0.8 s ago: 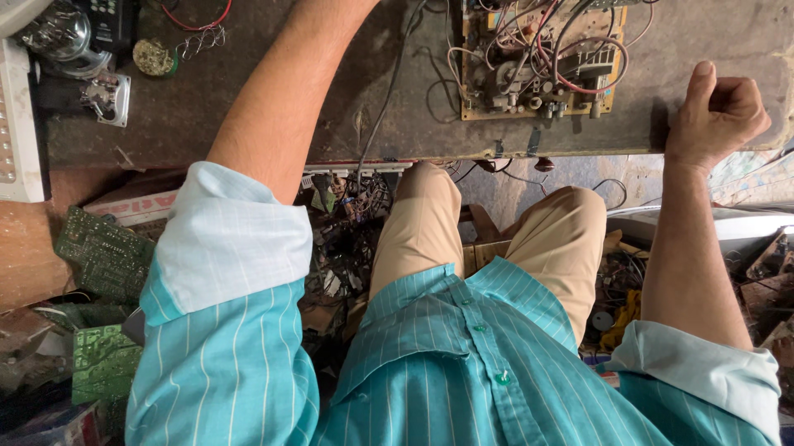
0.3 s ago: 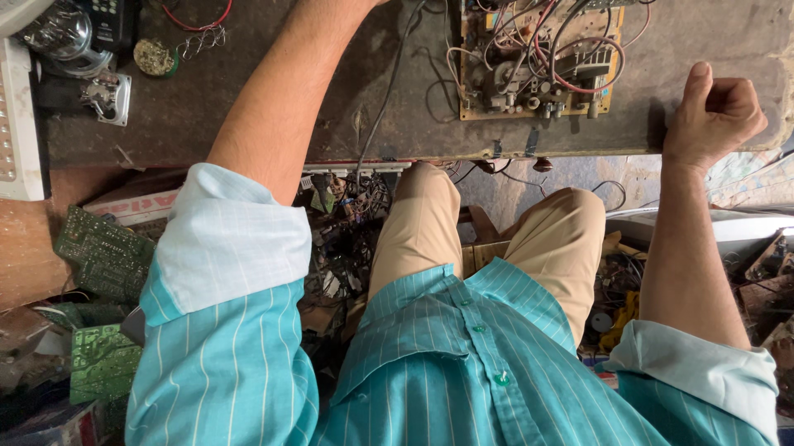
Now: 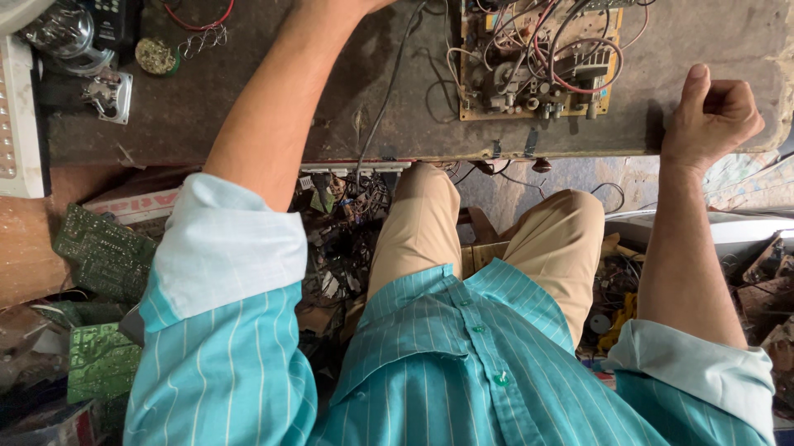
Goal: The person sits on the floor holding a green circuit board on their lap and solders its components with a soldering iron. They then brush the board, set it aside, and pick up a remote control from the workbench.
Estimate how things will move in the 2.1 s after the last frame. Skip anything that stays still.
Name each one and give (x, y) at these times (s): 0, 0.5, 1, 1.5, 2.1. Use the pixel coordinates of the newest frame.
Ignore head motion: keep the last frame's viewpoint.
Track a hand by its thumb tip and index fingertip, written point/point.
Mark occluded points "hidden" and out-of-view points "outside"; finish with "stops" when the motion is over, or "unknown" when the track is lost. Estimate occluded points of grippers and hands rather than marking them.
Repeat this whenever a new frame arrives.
right hand: (701, 54)/(702, 88) (693, 58)/(695, 87) (700, 60)/(711, 108) (695, 74)/(708, 120) (726, 88)/(728, 120)

